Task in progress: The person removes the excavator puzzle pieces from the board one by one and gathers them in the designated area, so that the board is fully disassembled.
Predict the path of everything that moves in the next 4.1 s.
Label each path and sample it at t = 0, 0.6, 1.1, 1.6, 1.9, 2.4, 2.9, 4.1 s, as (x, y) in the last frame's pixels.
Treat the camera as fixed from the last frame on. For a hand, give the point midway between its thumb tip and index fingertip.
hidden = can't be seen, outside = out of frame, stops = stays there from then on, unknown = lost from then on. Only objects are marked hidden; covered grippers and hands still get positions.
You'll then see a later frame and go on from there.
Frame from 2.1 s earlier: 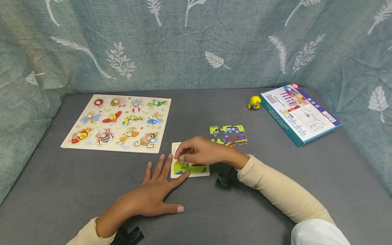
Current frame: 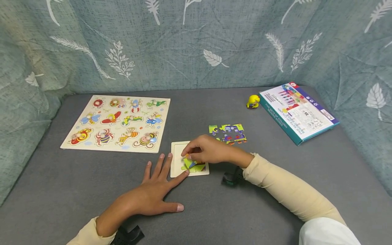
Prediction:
green corner puzzle piece with blue patch: (189, 163) (202, 154) (207, 154) (211, 155) (214, 155) (218, 156) (218, 155) hidden
right hand: (178, 156) (191, 148) (197, 147) (200, 148) (204, 149) (209, 149) (209, 147) (186, 151)

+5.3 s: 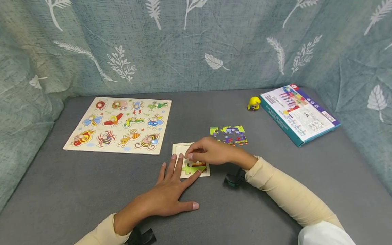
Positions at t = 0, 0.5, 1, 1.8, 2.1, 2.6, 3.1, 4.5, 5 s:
green edge puzzle piece with tabs: (190, 168) (190, 168) (190, 168) (189, 169) (189, 169) (190, 166) (199, 162) (227, 156) (232, 156)
right hand: (180, 157) (177, 158) (177, 156) (180, 162) (181, 164) (182, 161) (191, 154) (216, 150) (221, 150)

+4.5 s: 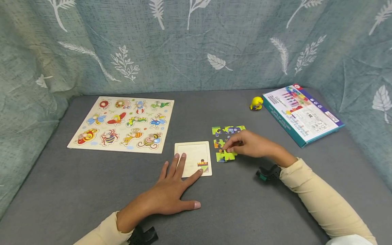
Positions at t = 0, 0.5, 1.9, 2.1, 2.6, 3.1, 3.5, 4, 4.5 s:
right hand: (218, 150) (223, 150) (212, 147) (207, 149) (200, 155) (196, 156) (195, 156) (194, 159) (196, 159)

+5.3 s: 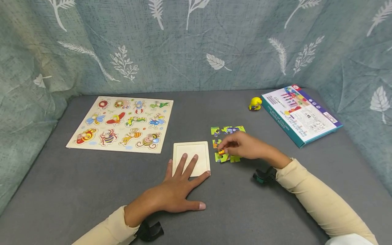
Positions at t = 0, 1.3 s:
green corner puzzle piece with orange stripes: (224, 156) (244, 154)
right hand: (213, 150) (233, 147)

